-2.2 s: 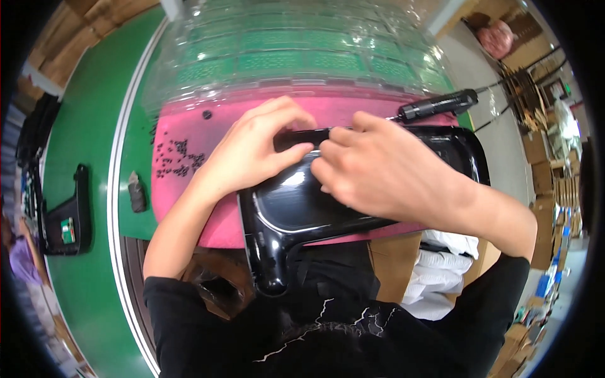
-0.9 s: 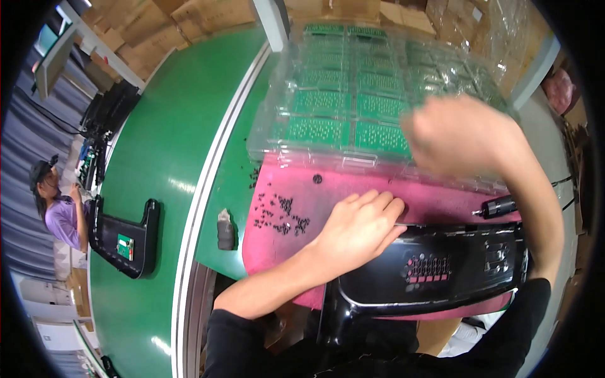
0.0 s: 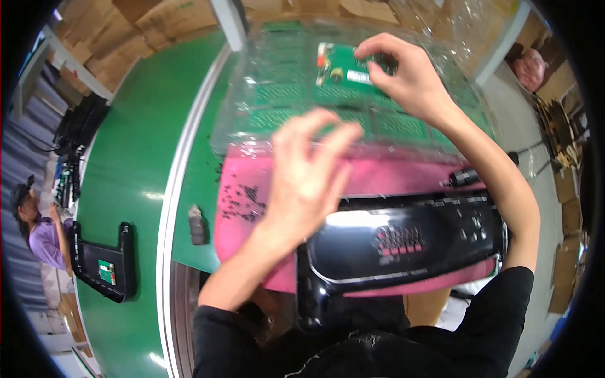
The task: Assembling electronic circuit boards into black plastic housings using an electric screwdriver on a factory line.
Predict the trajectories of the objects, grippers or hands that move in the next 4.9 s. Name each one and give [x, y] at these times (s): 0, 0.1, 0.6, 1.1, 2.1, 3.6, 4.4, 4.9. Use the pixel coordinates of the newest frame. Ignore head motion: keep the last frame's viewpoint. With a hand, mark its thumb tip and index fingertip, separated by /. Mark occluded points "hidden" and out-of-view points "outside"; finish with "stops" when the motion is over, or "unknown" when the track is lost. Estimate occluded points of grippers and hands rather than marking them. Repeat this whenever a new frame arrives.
green circuit board: [354, 68] [378, 135] [406, 232] [389, 240] [379, 226] [384, 211] stops
black electric screwdriver: [473, 175] [473, 175] [473, 175] [473, 175] [473, 175] [481, 144] [474, 199] [461, 206]
left hand: [344, 167]/[351, 127] [339, 159]/[345, 107] [361, 239]/[388, 198] [352, 263]/[372, 220] [347, 249]/[363, 206] [262, 174]/[263, 168] [378, 181]/[378, 182] [381, 209]/[379, 192]
right hand: [369, 66]/[362, 55] [394, 125]/[380, 110] [442, 224]/[447, 209] [418, 266]/[427, 232] [413, 245]/[419, 212] [493, 120]/[497, 109] [547, 202]/[523, 164] [527, 237]/[511, 183]

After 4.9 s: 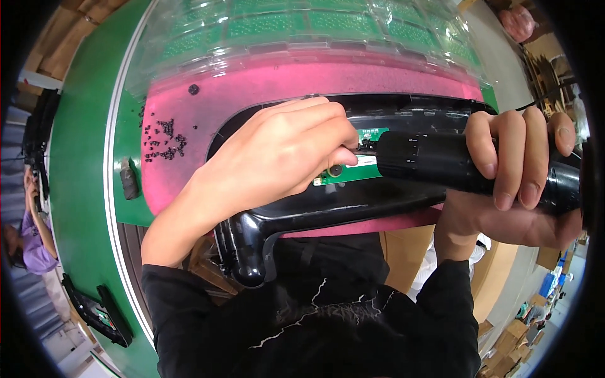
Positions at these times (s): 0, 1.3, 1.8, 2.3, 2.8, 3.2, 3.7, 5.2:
black electric screwdriver: [477, 165] [428, 64] [439, 128] [462, 108] [442, 74] [452, 115] [358, 121] [433, 162]
left hand: [346, 166]/[338, 143] [318, 165]/[305, 155] [341, 165]/[329, 149] [342, 136]/[336, 130] [328, 127]/[323, 99] [308, 95]/[323, 97] [305, 97]/[299, 88] [326, 137]/[334, 129]
right hand: [568, 239]/[559, 149] [504, 67]/[424, 38] [567, 151]/[531, 103] [563, 122]/[522, 73] [519, 116]/[492, 53] [545, 129]/[510, 71] [507, 122]/[443, 61] [561, 234]/[557, 150]

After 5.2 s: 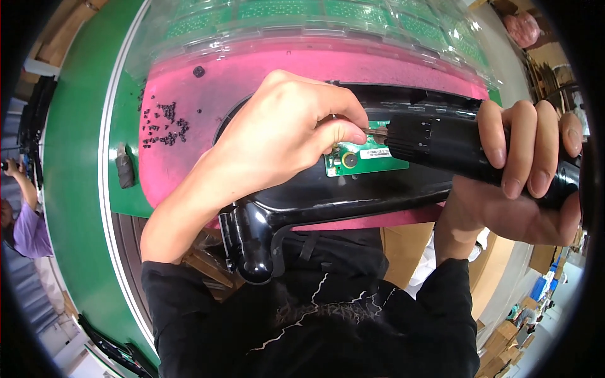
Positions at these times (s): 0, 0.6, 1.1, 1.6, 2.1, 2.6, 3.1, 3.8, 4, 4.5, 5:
black electric screwdriver: [482, 153] [465, 162] [456, 155] [465, 171] [487, 169] [481, 180] [478, 187] [514, 166] [511, 164] [500, 169] [505, 157]
left hand: [350, 127]/[358, 121] [337, 78]/[337, 76] [336, 88]/[328, 91] [333, 136]/[321, 120] [364, 173]/[355, 148] [360, 159]/[359, 137] [360, 175]/[354, 151] [354, 137]/[353, 119] [346, 140]/[347, 120] [345, 146]/[345, 127] [349, 122]/[351, 107]
right hand: [570, 227]/[568, 152] [540, 218]/[516, 126] [446, 259]/[410, 123] [483, 287]/[455, 163] [573, 239]/[570, 170] [551, 280]/[568, 187] [542, 287]/[568, 197] [565, 249]/[563, 160] [557, 209]/[536, 138] [548, 196]/[522, 135] [546, 228]/[508, 143]

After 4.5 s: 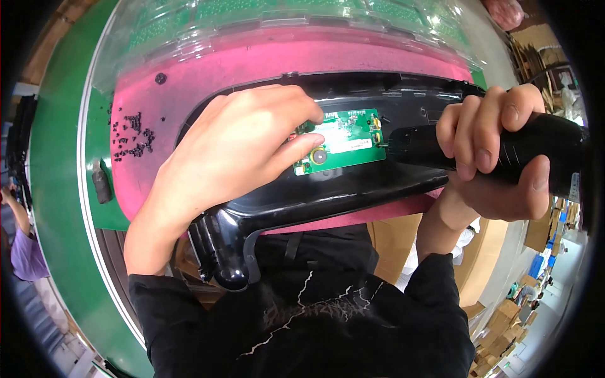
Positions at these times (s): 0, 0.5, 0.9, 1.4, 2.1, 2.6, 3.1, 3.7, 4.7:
black plastic housing: [337, 149] [337, 149] [331, 147] [341, 154] [106, 207] [43, 173] [55, 214] stops
green circuit board: [338, 142] [338, 142] [338, 142] [329, 152] hidden hidden [57, 217] stops
black electric screwdriver: [487, 149] [491, 136] [498, 115] [424, 51] stops
black plastic housing: hidden hidden hidden hidden [407, 202] [413, 211] [492, 217] [418, 152] [351, 144]
left hand: [310, 138]/[308, 118] [308, 112]/[307, 95] [268, 100]/[261, 71] [275, 120]/[250, 108] [24, 236]/[20, 224] [35, 225]/[39, 212] [48, 166]/[44, 142] [288, 56]/[288, 55] [284, 100]/[277, 81]
right hand: [546, 179]/[509, 108] [546, 219]/[492, 118] [552, 170]/[487, 98] [538, 198]/[544, 153] [417, 207]/[422, 206] [423, 207]/[423, 206] [526, 240]/[525, 226] [434, 157]/[458, 130] outside

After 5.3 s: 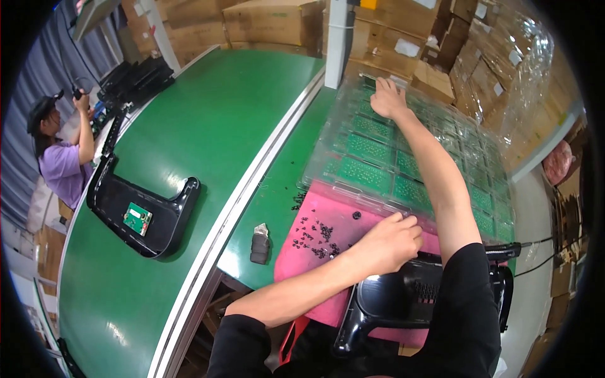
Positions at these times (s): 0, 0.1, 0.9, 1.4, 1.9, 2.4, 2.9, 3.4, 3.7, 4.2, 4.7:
black electric screwdriver: [493, 252] [493, 252] [493, 252] [493, 252] [493, 252] [493, 252] [493, 252] [493, 252] [493, 252] [464, 213] [441, 225]
black plastic housing: [421, 291] [424, 291] [375, 262] stops
green circuit board: [380, 83] [381, 79] [412, 257] [408, 268] [379, 287] [384, 256] [390, 260] [388, 260] [384, 256] [381, 258] [374, 252]
left hand: [413, 256]/[411, 247] [410, 255]/[408, 246] [392, 267]/[415, 242] [369, 277]/[404, 244] [342, 283]/[371, 258] [352, 259]/[373, 232] [360, 264]/[381, 237] [359, 263]/[380, 235] [351, 260]/[371, 232] [349, 265]/[367, 231] [365, 245]/[371, 224]
right hand: [375, 96]/[380, 82] [381, 97]/[380, 76] [441, 263]/[449, 253] [447, 267]/[447, 264] [394, 312]/[414, 283] [405, 276]/[419, 252] [412, 280]/[425, 256] [411, 279]/[424, 253] [416, 272]/[433, 242] [497, 199]/[508, 192] [482, 206]/[466, 192]

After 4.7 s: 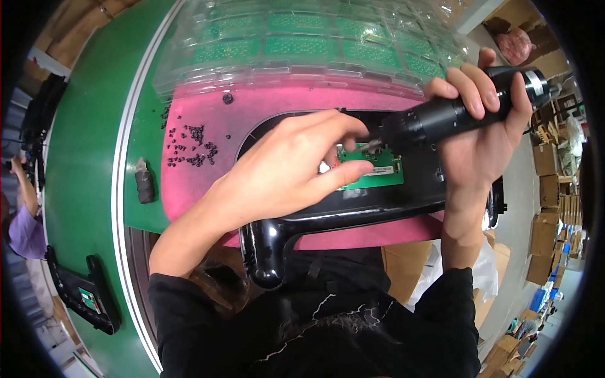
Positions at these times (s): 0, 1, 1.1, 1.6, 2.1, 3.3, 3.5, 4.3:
black electric screwdriver: [463, 110] [449, 129] [447, 127] [437, 108] [432, 108] [470, 118] [464, 111] [468, 140]
left hand: [355, 166]/[351, 130] [342, 149]/[339, 138] [340, 145]/[338, 137] [338, 136]/[336, 127] [347, 152]/[347, 123] [340, 164]/[350, 155] [334, 158]/[344, 152] [345, 162]/[346, 153]
right hand: [520, 79]/[494, 56] [496, 104]/[486, 86] [493, 103]/[481, 86] [473, 88]/[459, 79] [470, 90]/[450, 81] [491, 101]/[463, 81] [477, 91]/[453, 75] [529, 146]/[502, 101]

